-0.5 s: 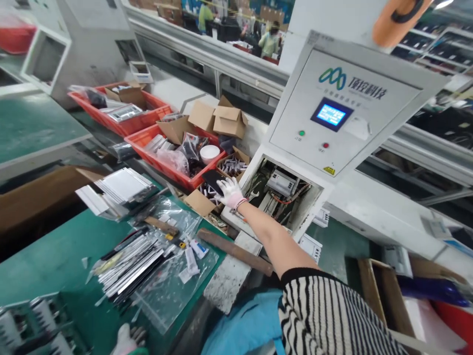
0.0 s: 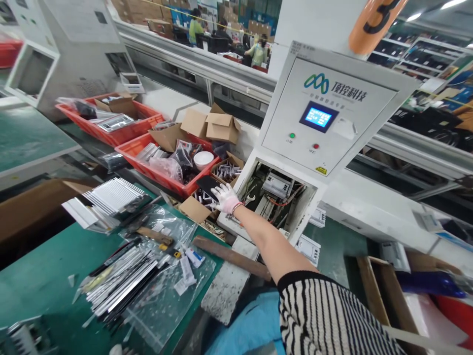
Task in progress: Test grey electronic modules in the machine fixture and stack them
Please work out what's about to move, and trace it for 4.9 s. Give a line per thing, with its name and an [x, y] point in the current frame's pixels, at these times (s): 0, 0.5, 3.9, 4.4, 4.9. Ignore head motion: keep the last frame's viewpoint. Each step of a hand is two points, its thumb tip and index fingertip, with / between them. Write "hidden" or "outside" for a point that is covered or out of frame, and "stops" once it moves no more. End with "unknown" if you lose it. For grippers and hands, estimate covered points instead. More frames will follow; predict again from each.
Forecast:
brown wooden stick: [232, 257] [232, 257] [345, 261] [346, 266] [346, 266]
right hand: [211, 204]/[209, 193] [211, 207]/[212, 193] [343, 285]/[348, 283] unknown

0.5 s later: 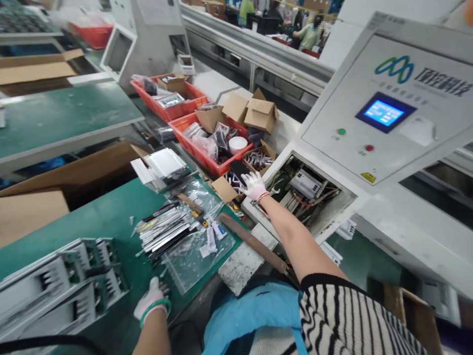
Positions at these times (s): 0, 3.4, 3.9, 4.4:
brown wooden stick: [253, 244] [369, 280] [369, 285] [369, 285]
right hand: [240, 188]/[242, 175] [359, 302]/[366, 303] unknown

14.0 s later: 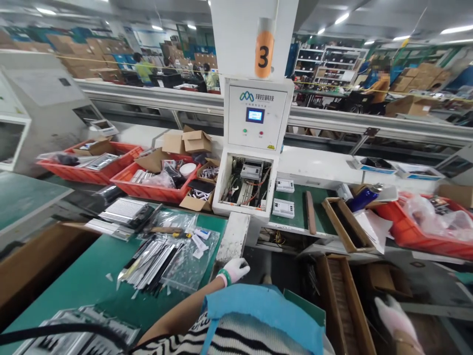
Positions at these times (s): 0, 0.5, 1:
left hand: [248, 266]/[249, 270] [244, 233]/[244, 222] [245, 250]/[248, 241]
right hand: [375, 289]/[369, 279] [318, 231]/[320, 225] [274, 244]/[272, 239]

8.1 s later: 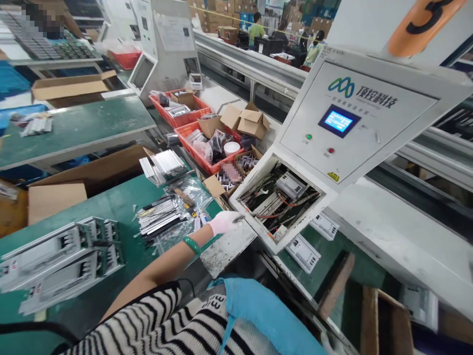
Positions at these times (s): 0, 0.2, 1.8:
left hand: [241, 223]/[244, 218] [251, 254]/[256, 247] [287, 287]/[283, 277]

